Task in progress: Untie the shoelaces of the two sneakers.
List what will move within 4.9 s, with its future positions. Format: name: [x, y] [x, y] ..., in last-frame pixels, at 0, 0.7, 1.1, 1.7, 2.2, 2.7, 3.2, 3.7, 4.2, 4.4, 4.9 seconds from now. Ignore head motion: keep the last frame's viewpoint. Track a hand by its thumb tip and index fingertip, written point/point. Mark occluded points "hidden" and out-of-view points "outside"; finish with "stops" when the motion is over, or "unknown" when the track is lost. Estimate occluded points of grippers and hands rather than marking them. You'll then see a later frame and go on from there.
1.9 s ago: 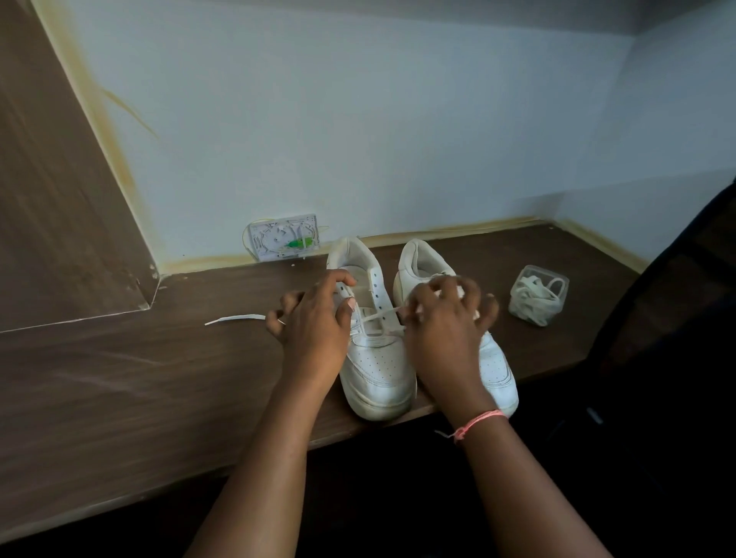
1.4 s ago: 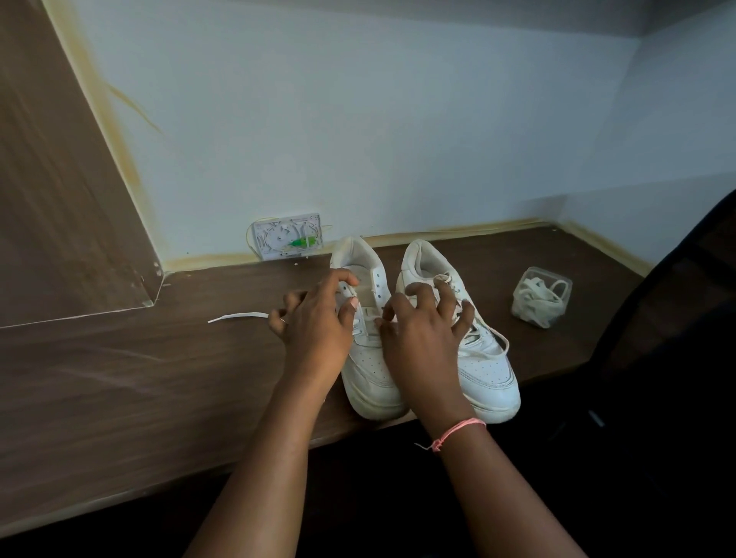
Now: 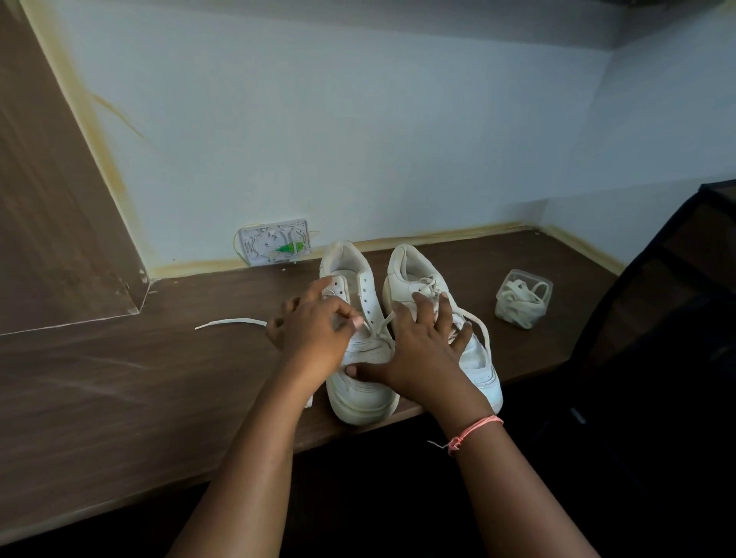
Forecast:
white sneaker: [360, 336] [344, 330] [343, 330] [342, 332] [344, 332] [347, 333] [344, 332] stops
white shoelace: [368, 329] [303, 311] [273, 306] [305, 349] [333, 334] [341, 328] [305, 319] [255, 314] [323, 324] [328, 323] [322, 317]
left hand: [360, 315]/[359, 322] [252, 286]/[257, 279] [187, 272]/[180, 269] [287, 305]/[266, 282] [347, 329]/[336, 328] [350, 321]/[345, 321] [285, 287]/[292, 292] [165, 302]/[182, 308] [337, 320]/[338, 301] [331, 330]/[334, 310] [320, 307]/[325, 306]
right hand: [344, 364]/[394, 294] [356, 362]/[410, 284] [356, 362]/[405, 293] [354, 358]/[401, 293] [354, 358]/[399, 295] [353, 358]/[392, 293] [351, 361]/[392, 298] [352, 364]/[390, 305] [352, 357]/[391, 309] [351, 354]/[381, 322] [351, 356]/[367, 317]

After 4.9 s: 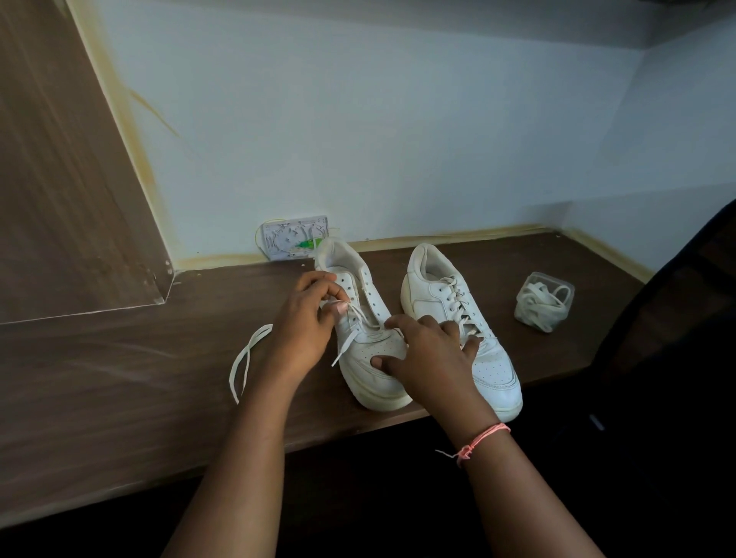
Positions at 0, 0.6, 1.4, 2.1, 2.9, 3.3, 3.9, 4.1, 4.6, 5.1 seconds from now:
white shoelace: [343, 313] [327, 299] [324, 299] [325, 300] [331, 292] [261, 353] [258, 352] [258, 352] [249, 357] [256, 382]
left hand: [342, 303]/[346, 302] [316, 285]/[322, 285] [312, 282]/[317, 279] [312, 282]/[314, 280] [319, 277]/[322, 277] [329, 280]/[335, 280] [324, 278]/[331, 280] [320, 279]/[327, 280] [305, 279]/[313, 281] [298, 279]/[306, 276]
right hand: [372, 353]/[388, 315] [366, 354]/[342, 330] [365, 357]/[341, 328] [366, 355]/[341, 327] [367, 360]/[345, 333] [349, 333]/[367, 325] [354, 326]/[366, 325] [357, 327]/[366, 326] [361, 331]/[369, 340] [352, 337]/[366, 342]

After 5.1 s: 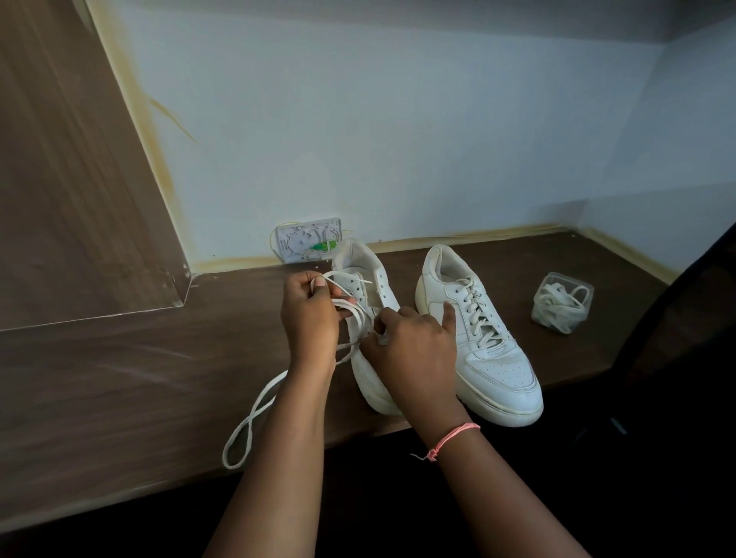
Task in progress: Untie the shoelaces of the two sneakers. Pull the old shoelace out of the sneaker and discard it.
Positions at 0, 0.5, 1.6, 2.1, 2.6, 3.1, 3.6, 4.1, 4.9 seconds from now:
white sneaker: [370, 327] [364, 329] [389, 332] [396, 319] [389, 314] stops
white sneaker: [478, 335] [478, 335] [475, 335] [469, 339] [467, 352] [461, 352] stops
white shoelace: [274, 384] [294, 360] [302, 326] stops
white shoelace: [478, 315] [478, 315] [478, 315] [478, 315] [477, 323] [471, 314] [471, 317] [472, 315] [466, 325]
left hand: [314, 281]/[323, 278] [283, 321]/[289, 320] [400, 302]/[370, 276] [396, 351]/[390, 291] [469, 294]/[472, 281] [453, 289]/[465, 297] [439, 276]/[445, 283] [361, 240]/[372, 250] [452, 306]/[462, 289]
right hand: [369, 339]/[382, 344] [377, 335]/[387, 340] [465, 320]/[485, 292] [458, 352]/[497, 313] [488, 309]/[493, 301] [463, 299]/[466, 288] [483, 290]/[484, 297] [570, 285]/[561, 284] [475, 306]/[470, 287]

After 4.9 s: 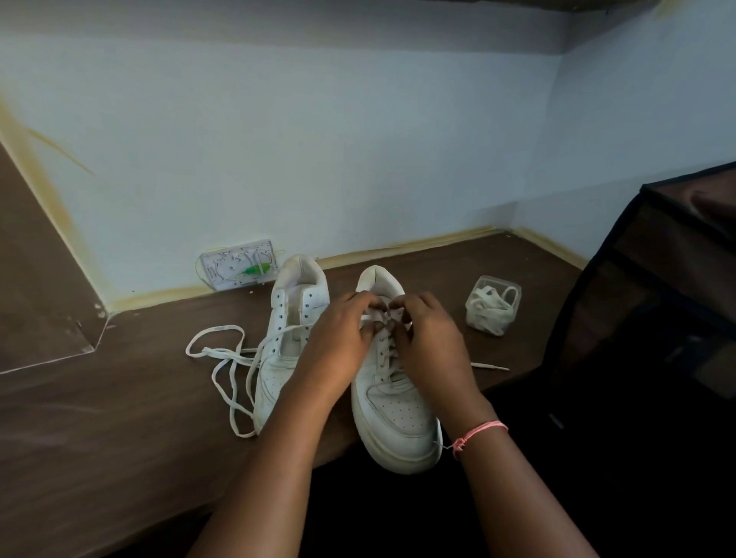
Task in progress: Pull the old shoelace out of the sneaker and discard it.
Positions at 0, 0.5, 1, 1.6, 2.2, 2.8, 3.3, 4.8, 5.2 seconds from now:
white sneaker: [391, 370] [387, 372] [393, 372] [410, 373] [409, 373] [408, 372] [410, 372] [399, 365] [398, 363]
white shoelace: [388, 342] [384, 344] [392, 342] [411, 344] [409, 344] [409, 345] [410, 346] [404, 330] [402, 329]
left hand: [377, 322]/[385, 304] [377, 332]/[380, 313] [385, 328]/[379, 307] [400, 331]/[383, 314] [397, 329]/[382, 312] [400, 326]/[383, 308] [394, 328]/[385, 310] [395, 314]/[390, 309] [389, 317]/[389, 314]
right hand: [399, 321]/[392, 301] [389, 319]/[383, 309] [397, 317]/[392, 310] [435, 277]/[430, 287] [408, 296]/[421, 296] [409, 308]/[416, 314] [407, 314]/[415, 314] [381, 353]/[426, 287] [383, 344]/[429, 289]

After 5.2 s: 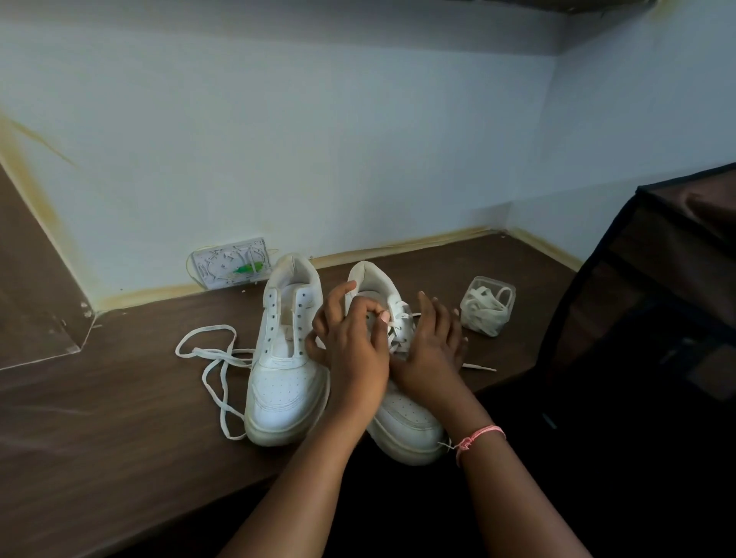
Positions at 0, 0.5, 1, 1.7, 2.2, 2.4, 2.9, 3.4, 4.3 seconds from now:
white shoelace: [397, 329] [397, 328] [393, 327] [384, 322] [388, 321] [388, 321] [371, 313] [387, 323] [383, 323]
left hand: [384, 317]/[384, 315] [387, 314]/[384, 316] [355, 315]/[347, 300] [337, 289]/[336, 294] [363, 290]/[363, 296] [355, 280]/[343, 277] [297, 286]/[295, 280] [368, 306]/[366, 306] [348, 296]/[356, 308]
right hand: [378, 345]/[424, 289] [378, 339]/[432, 291] [372, 340]/[432, 295] [372, 342]/[431, 294] [369, 341]/[429, 294] [370, 343]/[430, 295] [372, 343]/[428, 295] [367, 340]/[428, 294] [371, 341]/[395, 300]

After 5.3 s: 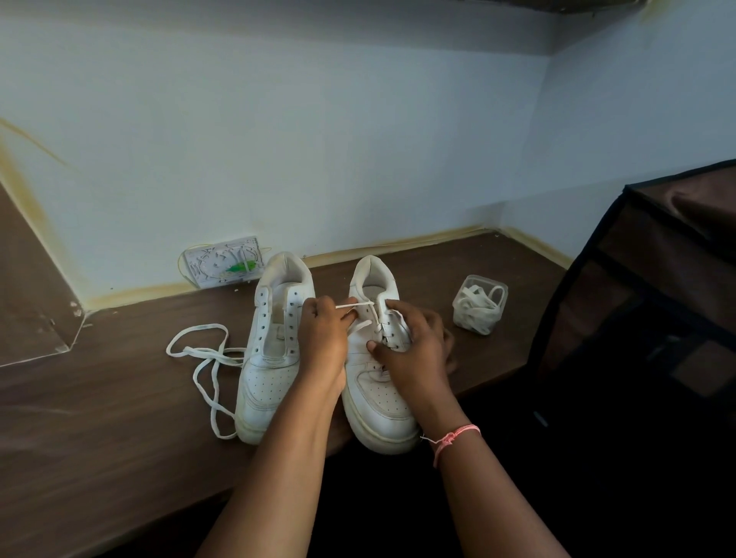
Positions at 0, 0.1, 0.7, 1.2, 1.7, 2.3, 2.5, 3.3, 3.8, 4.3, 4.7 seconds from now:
white shoelace: [375, 322] [367, 323] [386, 335] [381, 331] [385, 336] [384, 333] [393, 328] [395, 331] [397, 330] [398, 331] [389, 335]
left hand: [328, 305]/[341, 305] [320, 310]/[344, 310] [358, 302]/[350, 263] [380, 299]/[374, 301] [375, 300]/[370, 302] [374, 293]/[368, 297] [373, 294]/[369, 298] stops
right hand: [369, 341]/[387, 300] [371, 340]/[393, 300] [400, 315]/[404, 306] [387, 329]/[391, 317] [421, 306]/[425, 305] [391, 304]/[401, 303] [413, 306]/[411, 303] [433, 305]/[431, 301] [437, 303]/[439, 305] [438, 307]/[442, 313] [396, 311]/[401, 309]

